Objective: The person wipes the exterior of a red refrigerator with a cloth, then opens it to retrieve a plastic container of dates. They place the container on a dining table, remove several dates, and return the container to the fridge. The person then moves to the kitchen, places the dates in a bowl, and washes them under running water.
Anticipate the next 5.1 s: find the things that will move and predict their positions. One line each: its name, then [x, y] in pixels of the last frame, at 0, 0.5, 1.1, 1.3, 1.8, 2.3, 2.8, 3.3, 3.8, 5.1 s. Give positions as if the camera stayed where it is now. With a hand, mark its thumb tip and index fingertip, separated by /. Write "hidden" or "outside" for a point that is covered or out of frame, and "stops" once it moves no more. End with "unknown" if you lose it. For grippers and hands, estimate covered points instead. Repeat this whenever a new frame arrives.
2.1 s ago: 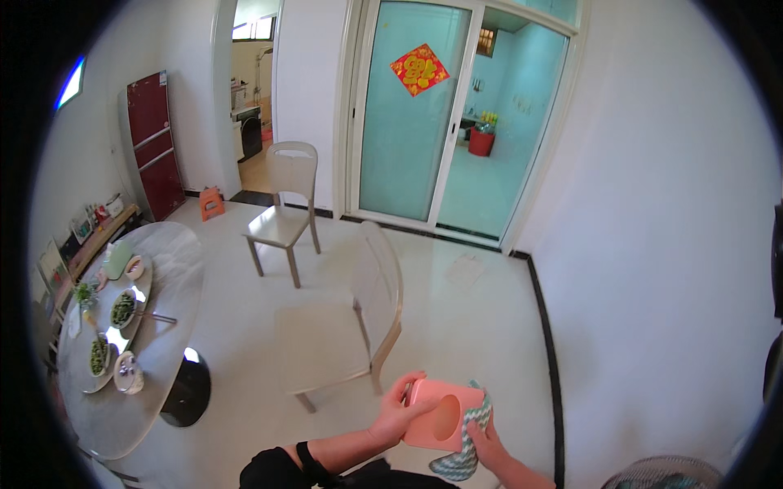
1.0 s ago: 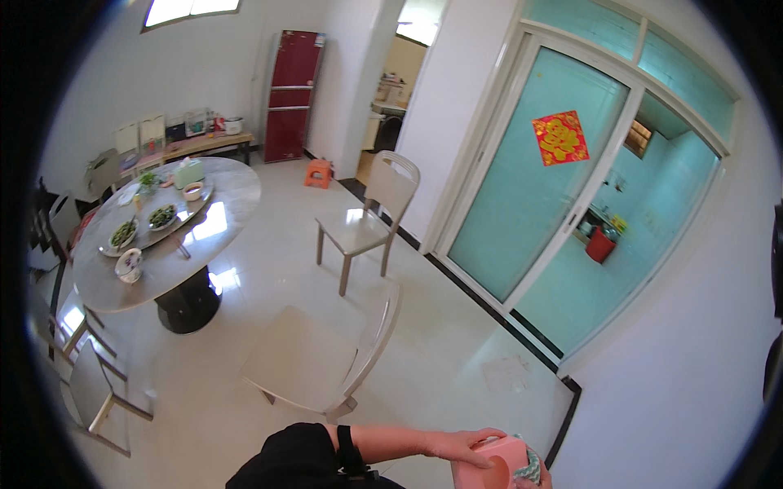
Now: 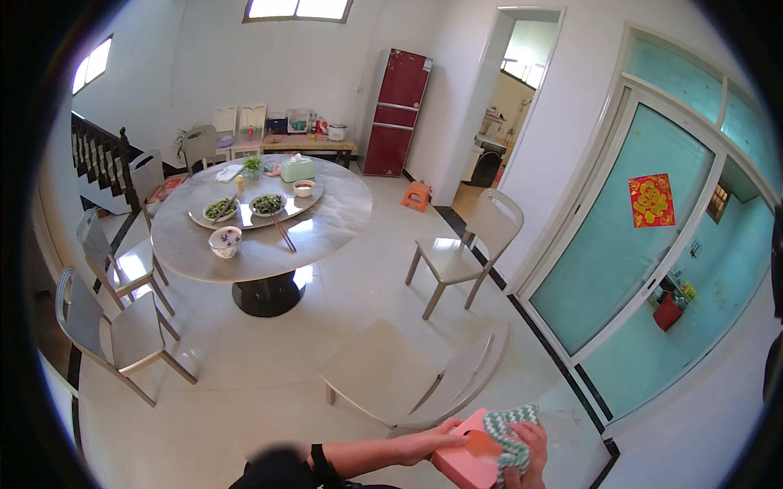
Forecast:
pink tissue box: [471, 451] [551, 441] [592, 397] [604, 380] [594, 349] [573, 310] [542, 263] [507, 226] [459, 209] [377, 168]
green and white zigzag cloth: [510, 436] [586, 429] [615, 397] [625, 375] [606, 335] [573, 296] [537, 256] [510, 233] [467, 210] [411, 173]
left hand: [468, 437]/[470, 426] [545, 429]/[542, 419] [591, 387]/[580, 390] [607, 370]/[596, 370] [600, 341]/[592, 338] [580, 304]/[570, 301] [545, 260]/[536, 257] [506, 222]/[496, 221] [456, 204]/[446, 208] [373, 167]/[363, 172]
right hand: [510, 459]/[522, 428] [583, 441]/[575, 429] [605, 415]/[619, 395] [621, 388]/[629, 371] [606, 336]/[604, 337] [573, 296]/[568, 295] [534, 253]/[528, 263] [499, 223]/[496, 235] [465, 206]/[456, 211] [414, 176]/[410, 172]

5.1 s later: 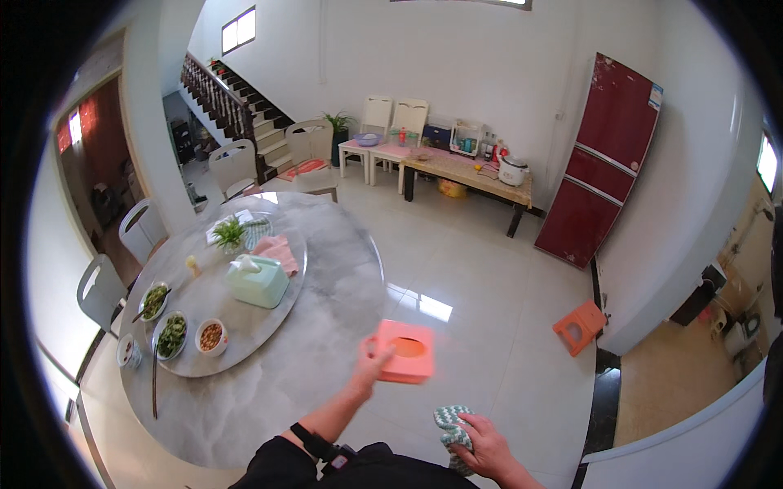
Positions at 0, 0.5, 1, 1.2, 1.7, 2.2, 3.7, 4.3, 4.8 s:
pink tissue box: [404, 352] [327, 303] [319, 300] [319, 300] hidden hidden hidden hidden hidden
green and white zigzag cloth: [454, 433] [478, 373] [484, 315] [492, 290] [543, 239] [549, 203] [584, 142] [589, 124] [586, 135]
left hand: [392, 348]/[377, 339] [316, 300]/[306, 303] [344, 262]/[338, 249] [438, 262]/[440, 259] [540, 242]/[541, 234] [548, 194]/[552, 198] [576, 131]/[575, 130] [584, 123]/[581, 115] [581, 136]/[579, 127]
right hand: [450, 447]/[457, 424] [475, 378]/[483, 363] [482, 311]/[485, 304] [492, 283]/[489, 279] [551, 228]/[545, 226] [566, 194]/[553, 197] [596, 148]/[599, 148] [587, 128]/[595, 123] [584, 140]/[586, 136]

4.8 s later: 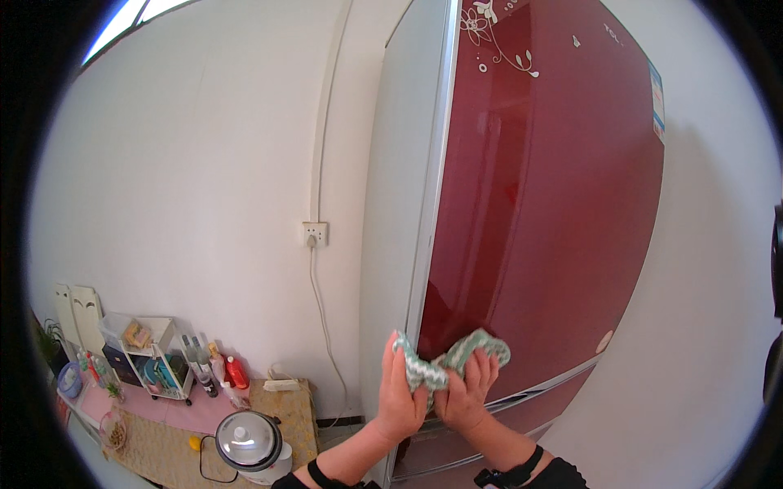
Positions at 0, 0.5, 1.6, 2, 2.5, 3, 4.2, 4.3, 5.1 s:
green and white zigzag cloth: [445, 364] [454, 335] [486, 374] [488, 375] [541, 346] [551, 346] [469, 382] [470, 382] [473, 396]
left hand: [419, 380]/[402, 344] [437, 361]/[432, 322] [478, 392]/[482, 365] [483, 391]/[482, 362] [544, 359]/[548, 333] [563, 359]/[566, 336] [463, 399]/[467, 373] [459, 402]/[464, 376] [458, 413]/[458, 392]
right hand: [438, 385]/[444, 366] [461, 359]/[472, 344] [493, 391]/[501, 378] [497, 389]/[500, 378] [550, 358]/[551, 345] [555, 367]/[563, 347] [476, 408]/[481, 389] [471, 410]/[477, 391] [488, 414]/[483, 404]

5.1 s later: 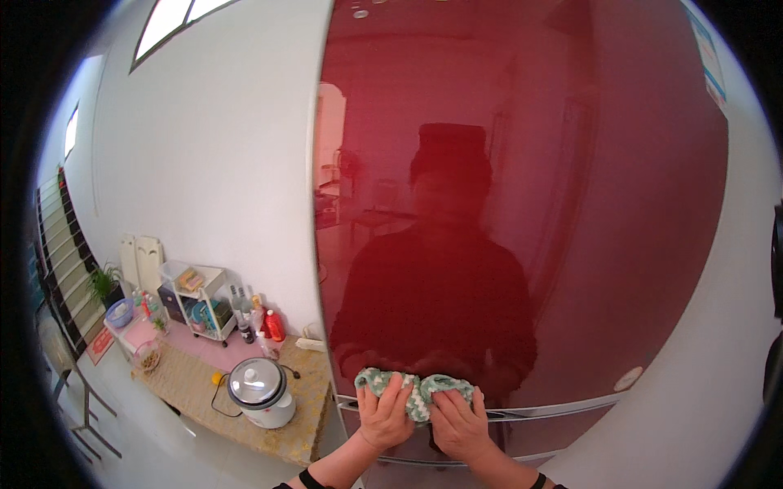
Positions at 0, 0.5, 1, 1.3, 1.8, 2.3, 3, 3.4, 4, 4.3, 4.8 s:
green and white zigzag cloth: [417, 394] [522, 384] [570, 383] [553, 383] [474, 374] [400, 365] [384, 381] [396, 384] [483, 400] [518, 403] [518, 408]
left hand: [399, 404]/[402, 383] [506, 402]/[514, 378] [556, 402]/[568, 380] [539, 402]/[550, 381] [454, 391]/[462, 366] [378, 384]/[379, 360] [372, 396]/[368, 377] [392, 401]/[384, 380] [479, 417]/[475, 396] [510, 417]/[516, 400] [507, 424]/[517, 408]
right hand: [426, 417]/[423, 405] [527, 405]/[530, 395] [562, 405]/[571, 391] [540, 406]/[556, 388] [468, 400]/[481, 379] [400, 391]/[408, 373] [392, 405]/[392, 388] [411, 409]/[409, 399] [491, 418]/[490, 411] [519, 417]/[523, 410] [504, 425]/[519, 408]

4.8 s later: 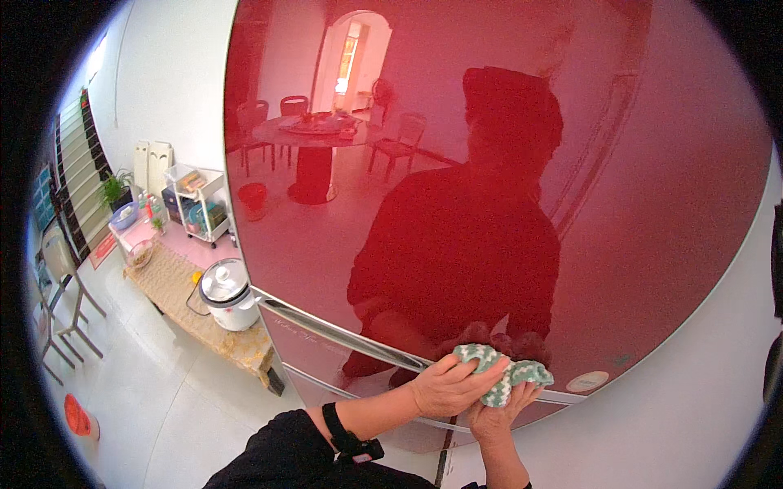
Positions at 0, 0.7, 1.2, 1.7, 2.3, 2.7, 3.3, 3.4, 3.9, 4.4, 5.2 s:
green and white zigzag cloth: [499, 373] [424, 341] [330, 299] [316, 301] [365, 323] [472, 356] [541, 382] [543, 380] [536, 351] [396, 243] [322, 248]
left hand: [478, 390]/[497, 370] [389, 363]/[410, 336] [300, 320]/[307, 291] [293, 322]/[299, 293] [348, 347]/[352, 314] [445, 379]/[469, 349] [517, 404]/[542, 378] [518, 402]/[544, 376] [494, 376]/[525, 349] [345, 280]/[378, 241] [285, 267]/[297, 232]
right hand: [476, 391]/[501, 373] [405, 383]/[428, 349] [324, 350]/[339, 313] [315, 345]/[322, 320] [377, 364]/[376, 343] [477, 388]/[482, 375] [529, 408]/[545, 394] [527, 406]/[544, 390] [504, 379]/[538, 350] [395, 307]/[428, 259] [316, 295]/[335, 246]

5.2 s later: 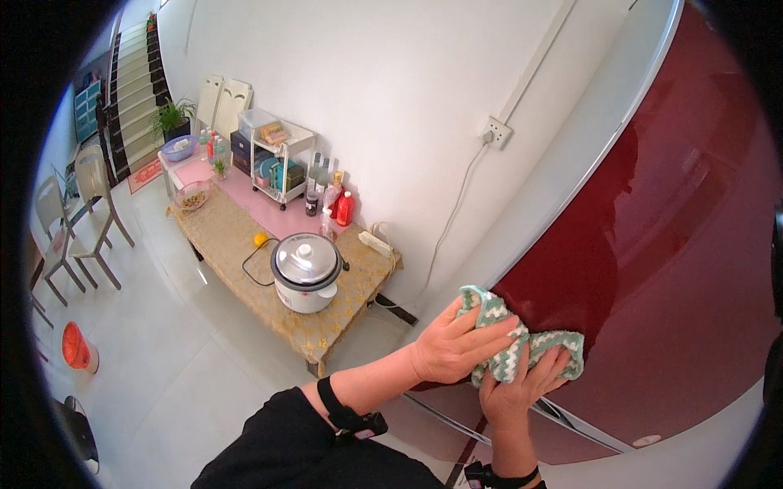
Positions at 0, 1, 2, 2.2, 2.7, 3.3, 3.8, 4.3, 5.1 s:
green and white zigzag cloth: [516, 342] [506, 316] [536, 323] [522, 335] [488, 356] [488, 340] [492, 337] [493, 343] [501, 357]
left hand: [485, 352]/[508, 332] [481, 323]/[502, 284] [506, 331]/[532, 278] [490, 347]/[514, 302] [461, 369]/[478, 329] [471, 348]/[489, 293] [480, 339]/[489, 282] [480, 341]/[492, 289] [486, 369]/[506, 303]
right hand: [489, 365]/[522, 340] [483, 334]/[502, 309] [507, 338]/[546, 327] [484, 355]/[526, 348] [452, 362]/[486, 360] [464, 360]/[494, 341] [468, 355]/[499, 332] [465, 360]/[498, 340] [470, 372]/[507, 365]

